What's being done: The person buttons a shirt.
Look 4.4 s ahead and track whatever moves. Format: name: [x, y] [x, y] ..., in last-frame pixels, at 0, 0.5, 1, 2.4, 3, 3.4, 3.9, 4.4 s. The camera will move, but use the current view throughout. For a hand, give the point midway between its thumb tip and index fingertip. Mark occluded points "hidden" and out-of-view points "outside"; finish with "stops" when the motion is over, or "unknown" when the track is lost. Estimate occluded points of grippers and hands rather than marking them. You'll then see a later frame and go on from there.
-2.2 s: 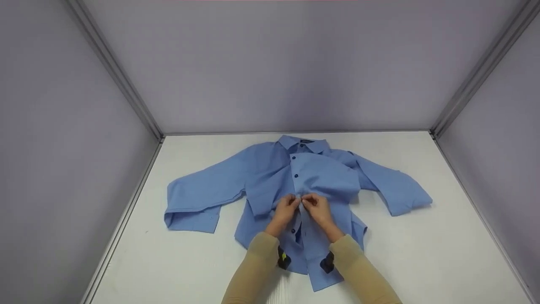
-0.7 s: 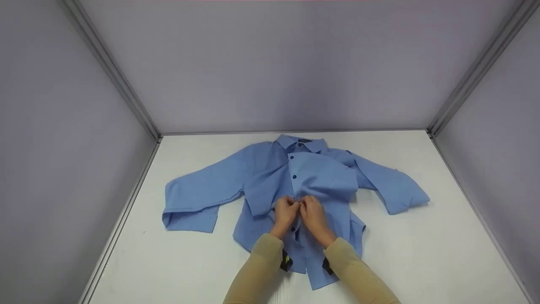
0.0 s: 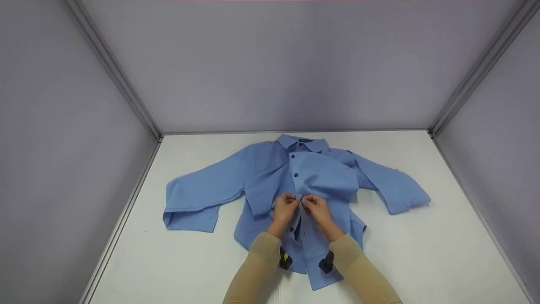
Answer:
left hand: [295, 201] [296, 203] [295, 202] [294, 191] [294, 188] [299, 211] [303, 202] [305, 208]
right hand: [301, 199] [300, 202] [300, 202] [301, 205] [307, 213] [306, 210] [307, 202] [308, 202]

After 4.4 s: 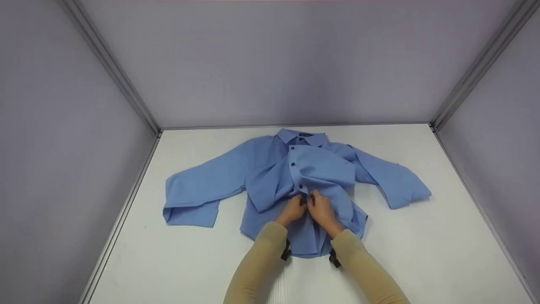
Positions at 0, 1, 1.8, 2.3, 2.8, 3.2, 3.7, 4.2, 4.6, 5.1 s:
left hand: [305, 202] [304, 207] [295, 211] [298, 208] [300, 208] [299, 204] stops
right hand: [308, 197] [305, 204] [301, 210] [303, 205] stops

